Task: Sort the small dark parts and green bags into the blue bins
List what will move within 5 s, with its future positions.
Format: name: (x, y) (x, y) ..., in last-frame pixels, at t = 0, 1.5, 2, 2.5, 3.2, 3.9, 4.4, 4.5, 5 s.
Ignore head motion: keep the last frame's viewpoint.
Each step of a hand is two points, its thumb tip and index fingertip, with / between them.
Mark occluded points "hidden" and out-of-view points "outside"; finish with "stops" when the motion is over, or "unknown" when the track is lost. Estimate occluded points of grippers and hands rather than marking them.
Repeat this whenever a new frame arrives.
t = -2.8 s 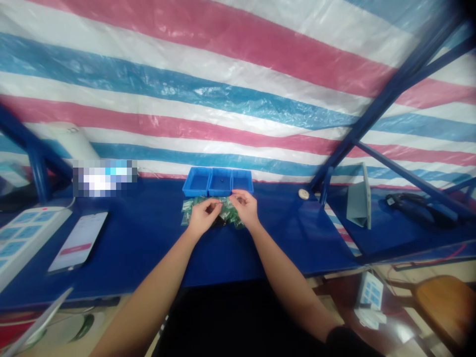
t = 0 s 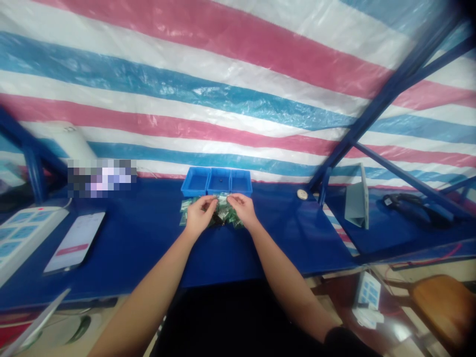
small green bag: (222, 200) (221, 196) (223, 199) (223, 198) (195, 177) (199, 180) stops
left hand: (216, 203)/(215, 198) (214, 202)/(215, 197) (218, 204)/(212, 190) (219, 205)/(218, 199) (198, 190)/(192, 185) (213, 203)/(214, 199) (220, 205)/(218, 200) (219, 203)/(218, 202) (215, 201)/(215, 202)
right hand: (228, 198)/(227, 198) (234, 198)/(227, 197) (229, 200)/(230, 200) (230, 199)/(227, 197) (240, 194)/(236, 193) (223, 210)/(224, 201) (230, 196)/(231, 195) (228, 198)/(230, 195) (227, 199)/(227, 199)

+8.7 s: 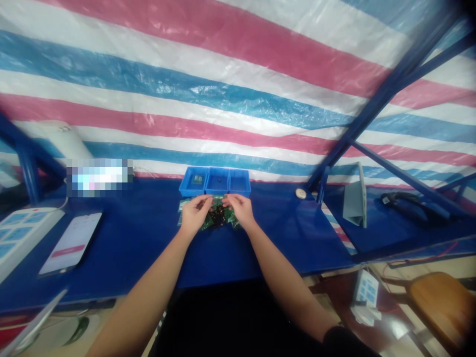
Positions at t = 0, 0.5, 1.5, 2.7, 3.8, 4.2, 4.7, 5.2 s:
right hand: (229, 196)/(225, 196) (225, 200)/(226, 192) (229, 197)/(231, 188) (227, 199)/(227, 196) (227, 199)/(226, 195) (227, 198)/(226, 197) stops

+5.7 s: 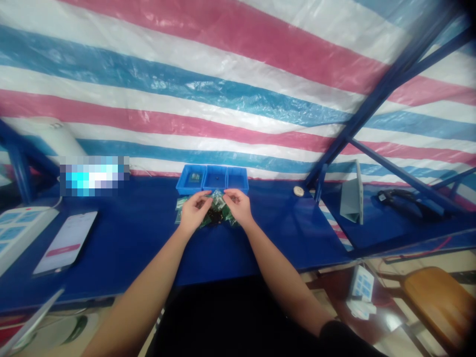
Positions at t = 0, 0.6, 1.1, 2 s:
small green bag: (218, 199) (217, 198) (217, 192) (165, 188)
left hand: (213, 201)/(211, 193) (210, 198)/(210, 198) (210, 202)/(212, 196) (196, 199)/(169, 185)

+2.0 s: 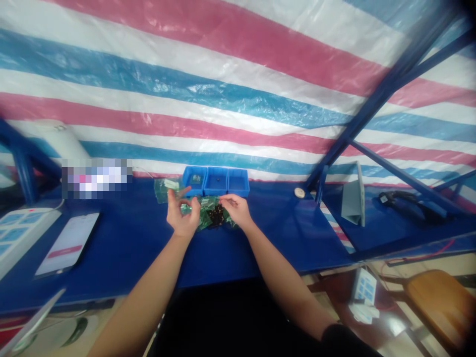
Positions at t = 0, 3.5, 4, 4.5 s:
small green bag: (167, 189) (194, 180) stops
left hand: (197, 200)/(170, 187) (207, 205)/(211, 203) stops

